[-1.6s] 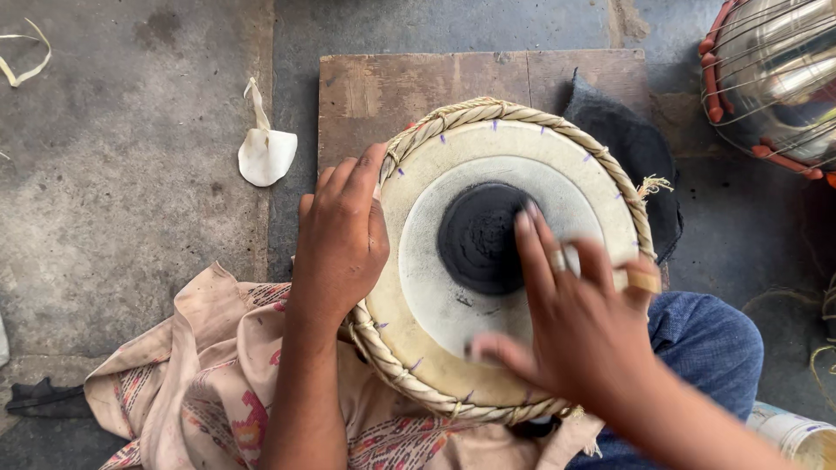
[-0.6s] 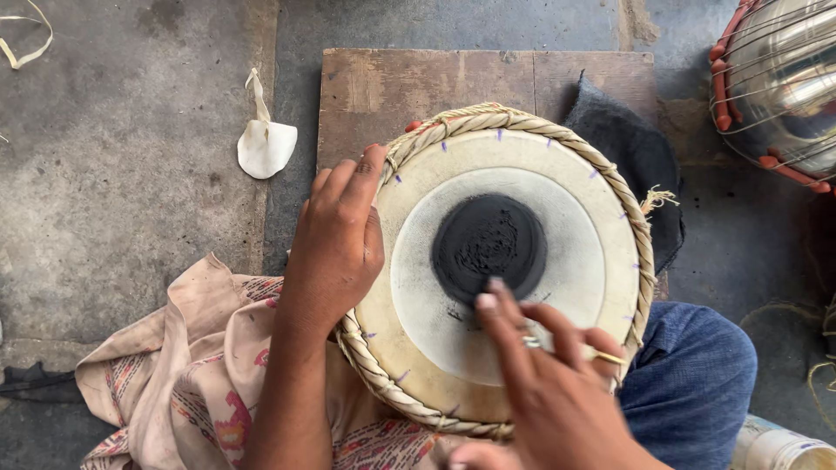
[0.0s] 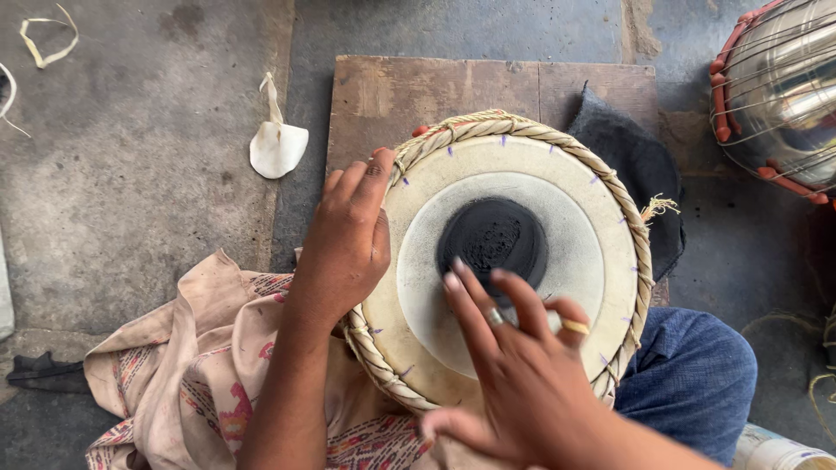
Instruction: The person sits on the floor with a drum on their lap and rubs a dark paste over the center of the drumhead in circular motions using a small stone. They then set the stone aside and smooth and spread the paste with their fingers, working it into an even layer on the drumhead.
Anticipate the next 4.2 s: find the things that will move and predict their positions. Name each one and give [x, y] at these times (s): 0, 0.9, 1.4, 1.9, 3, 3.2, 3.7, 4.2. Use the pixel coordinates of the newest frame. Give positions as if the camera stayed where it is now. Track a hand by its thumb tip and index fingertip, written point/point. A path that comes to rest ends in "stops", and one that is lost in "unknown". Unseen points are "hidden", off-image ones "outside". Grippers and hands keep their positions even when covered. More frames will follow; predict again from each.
left hand: [377, 210]/[384, 144] [379, 211]/[384, 146] [376, 214]/[379, 148] [373, 215]/[378, 147] [366, 215]/[375, 145] [375, 215]/[372, 150] [423, 228]/[384, 141] [432, 216]/[386, 135]
right hand: [428, 422]/[470, 278] [452, 356]/[513, 243] [450, 341]/[503, 229] [432, 367]/[477, 249] [427, 382]/[473, 259] [482, 379]/[519, 260] [615, 245]/[629, 138] [622, 241]/[621, 143]

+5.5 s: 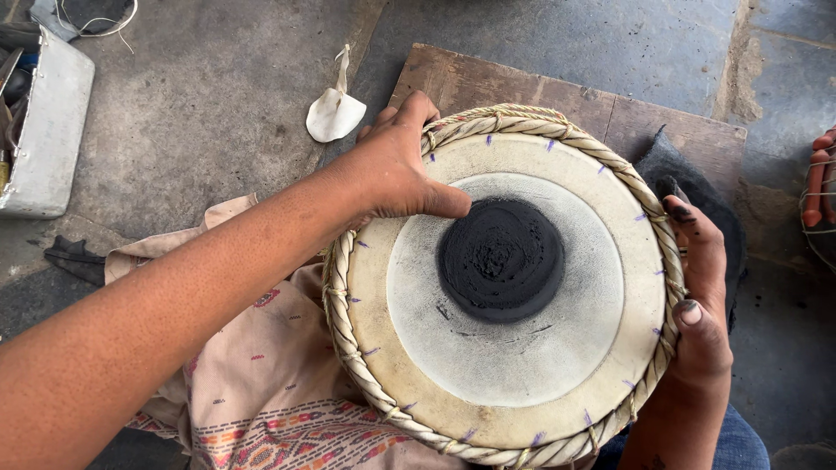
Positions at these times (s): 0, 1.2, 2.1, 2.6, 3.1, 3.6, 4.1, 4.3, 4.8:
tabla drum with cream head and braided rim: [504, 289] [513, 288] [512, 287] [511, 286] [514, 285] [518, 267] [527, 271] [511, 282] [517, 296]
left hand: [461, 218]/[435, 114] [475, 215]/[441, 112] [473, 219]/[447, 112] [490, 207]/[448, 106] [481, 211]/[452, 106] [464, 134]/[453, 104] [394, 122]/[370, 115] [456, 159]/[476, 104] [457, 157]/[475, 129]
right hand: [683, 305]/[677, 202] [711, 307]/[698, 209] [725, 306]/[696, 208] [716, 308]/[690, 213] [718, 308]/[691, 211] [634, 329]/[722, 254] [667, 285]/[761, 217] [568, 345]/[626, 262] [455, 413]/[522, 285]

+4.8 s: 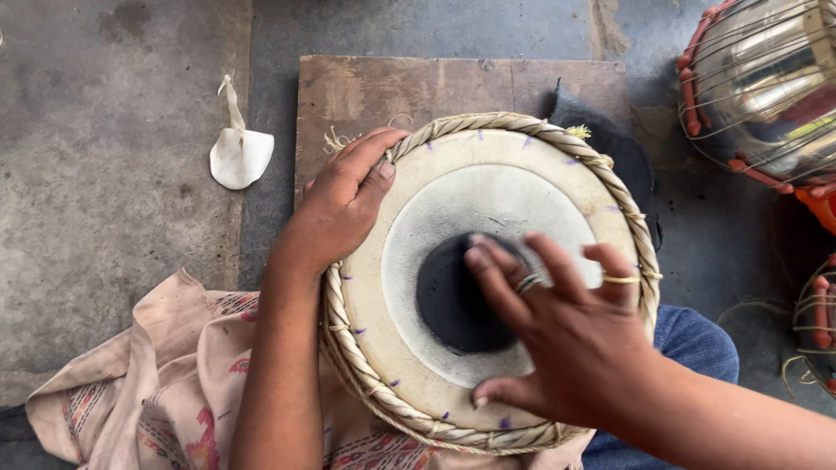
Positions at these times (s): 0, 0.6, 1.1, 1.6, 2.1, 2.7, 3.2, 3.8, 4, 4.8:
left hand: [390, 166]/[397, 132] [387, 165]/[397, 135] [387, 168]/[398, 136] [389, 166]/[398, 134] [388, 164]/[399, 131] [390, 160]/[399, 131] [389, 160]/[399, 129] [391, 158]/[401, 128] [387, 159]/[398, 128] [348, 193]/[333, 201]
right hand: [478, 410]/[495, 270] [479, 435]/[489, 303] [507, 408]/[473, 313] [468, 444]/[480, 296] [468, 442]/[481, 304] [440, 460]/[459, 309] [501, 417]/[475, 315] [484, 435]/[495, 303] [428, 462]/[445, 307] [633, 278]/[689, 198]

